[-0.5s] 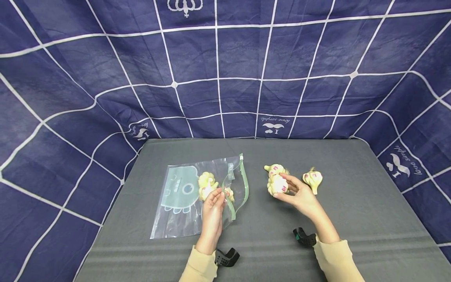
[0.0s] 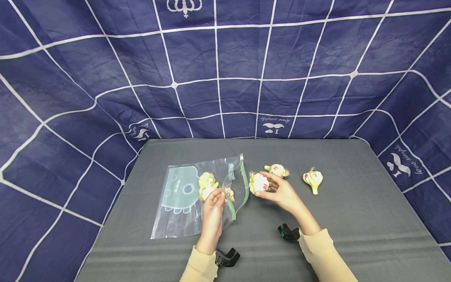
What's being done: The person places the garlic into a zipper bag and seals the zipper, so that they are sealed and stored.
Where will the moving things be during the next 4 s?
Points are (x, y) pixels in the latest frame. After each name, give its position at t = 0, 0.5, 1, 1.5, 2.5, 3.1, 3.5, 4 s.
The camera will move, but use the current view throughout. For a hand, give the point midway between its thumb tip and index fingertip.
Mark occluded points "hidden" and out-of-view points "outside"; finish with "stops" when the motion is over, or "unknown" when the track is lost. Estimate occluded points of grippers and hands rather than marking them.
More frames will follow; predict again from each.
garlic bulb with purple marks: (259, 183) (244, 187) (238, 187) (236, 188) (233, 191) (225, 191) (218, 191) (216, 191)
right hand: (257, 184) (242, 188) (234, 188) (232, 190) (229, 193) (221, 196) (217, 193) (222, 195)

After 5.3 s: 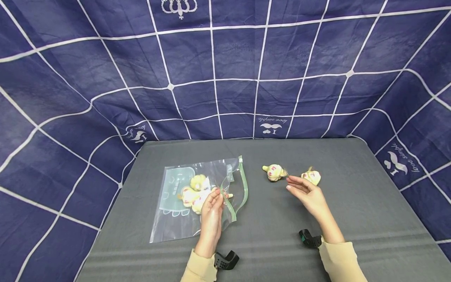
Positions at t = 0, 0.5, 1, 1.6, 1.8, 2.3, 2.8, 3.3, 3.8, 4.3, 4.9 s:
garlic bulb with long stem: (311, 177) (311, 177) (311, 177) (310, 178) (310, 178) (311, 179) (312, 180) (305, 179) (283, 179) (264, 179) (244, 184)
right hand: (288, 184) (314, 179) (319, 178) (315, 177) (313, 176) (312, 177) (313, 179) (305, 177) (281, 178) (261, 179) (242, 184)

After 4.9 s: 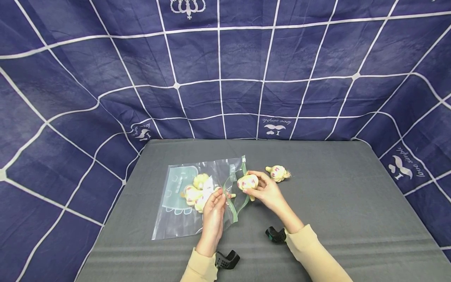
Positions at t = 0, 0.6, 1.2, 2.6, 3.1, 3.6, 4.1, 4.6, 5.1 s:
garlic bulb with long stem: (248, 183) (241, 187) (237, 189) (225, 191) stops
right hand: (245, 184) (237, 188) (231, 190) (224, 191) (226, 193) (242, 185) (266, 176) (282, 173) (283, 172)

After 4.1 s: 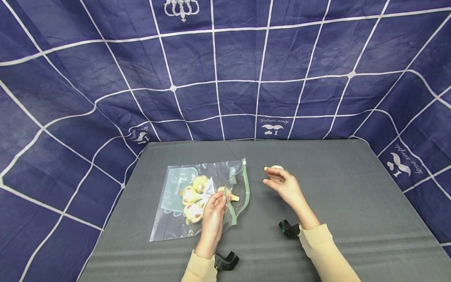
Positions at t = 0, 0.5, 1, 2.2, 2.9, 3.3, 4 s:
garlic bulb with pink marks and short stem: (276, 168) (276, 168) (276, 168) (276, 172) (273, 173) (262, 178) (247, 186)
right hand: (264, 177) (280, 173) (281, 172) (274, 172) (271, 174) (262, 179) (244, 188)

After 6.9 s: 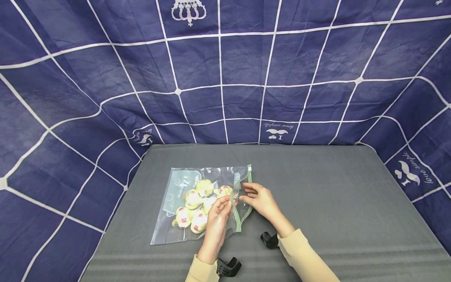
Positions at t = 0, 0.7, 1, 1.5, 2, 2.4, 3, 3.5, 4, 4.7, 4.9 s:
left hand: (229, 202) (230, 203) (231, 205) (237, 209) (246, 219) (251, 230) (254, 235) (246, 199) (242, 173) (240, 166) (240, 166)
right hand: (240, 193) (255, 182) (255, 180) (252, 175) (251, 173) (251, 174) (250, 172) (247, 171) (246, 171) stops

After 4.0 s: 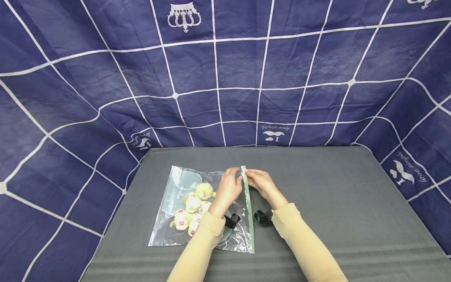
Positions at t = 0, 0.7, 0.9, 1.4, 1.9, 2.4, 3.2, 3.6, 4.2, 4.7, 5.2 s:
left hand: (238, 174) (237, 168) (237, 168) (235, 166) (234, 165) (232, 164) (233, 163) (234, 165) (223, 172) (192, 189) (153, 210)
right hand: (243, 173) (241, 172) (241, 171) (239, 174) (242, 189) (247, 209) (250, 245) (251, 242) (252, 223) (253, 210) (251, 206)

